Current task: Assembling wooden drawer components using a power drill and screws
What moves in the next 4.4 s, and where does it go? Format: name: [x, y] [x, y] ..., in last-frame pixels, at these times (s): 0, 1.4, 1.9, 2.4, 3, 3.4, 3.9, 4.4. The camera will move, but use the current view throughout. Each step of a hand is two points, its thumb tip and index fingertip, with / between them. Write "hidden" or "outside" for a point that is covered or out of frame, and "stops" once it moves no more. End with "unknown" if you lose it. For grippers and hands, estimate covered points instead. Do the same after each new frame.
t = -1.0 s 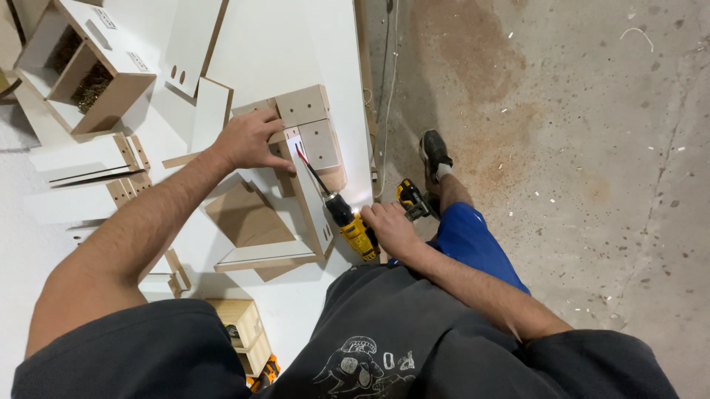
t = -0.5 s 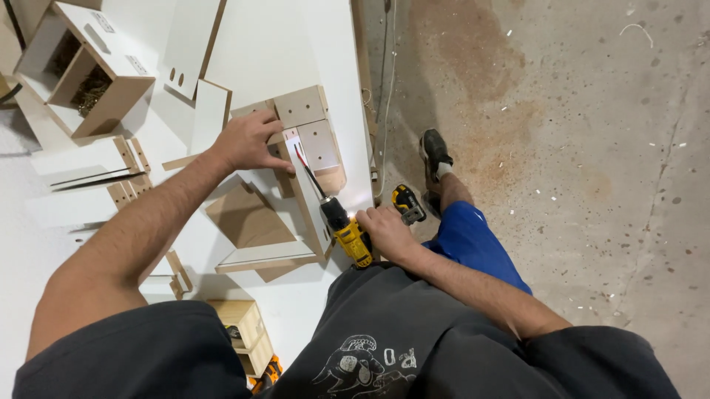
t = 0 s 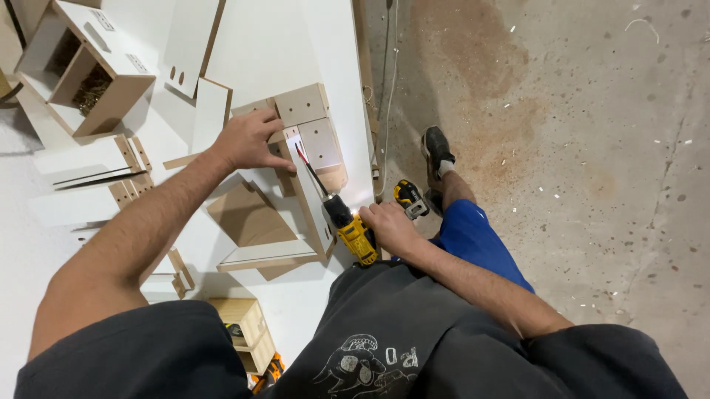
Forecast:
yellow and black cordless drill: [354, 233] [356, 236] [423, 216] outside outside outside stops
left hand: [296, 171]/[275, 136] [297, 169]/[278, 132] [300, 165]/[280, 126] [293, 176]/[267, 137] [298, 231]/[285, 242] [305, 209]/[296, 217] [302, 131]/[298, 132] [307, 136]/[312, 135]
right hand: [368, 217]/[367, 218] [374, 222]/[371, 219] [435, 212]/[428, 185] outside outside [329, 78]/[318, 73] [305, 133]/[267, 128] [319, 121]/[268, 131]

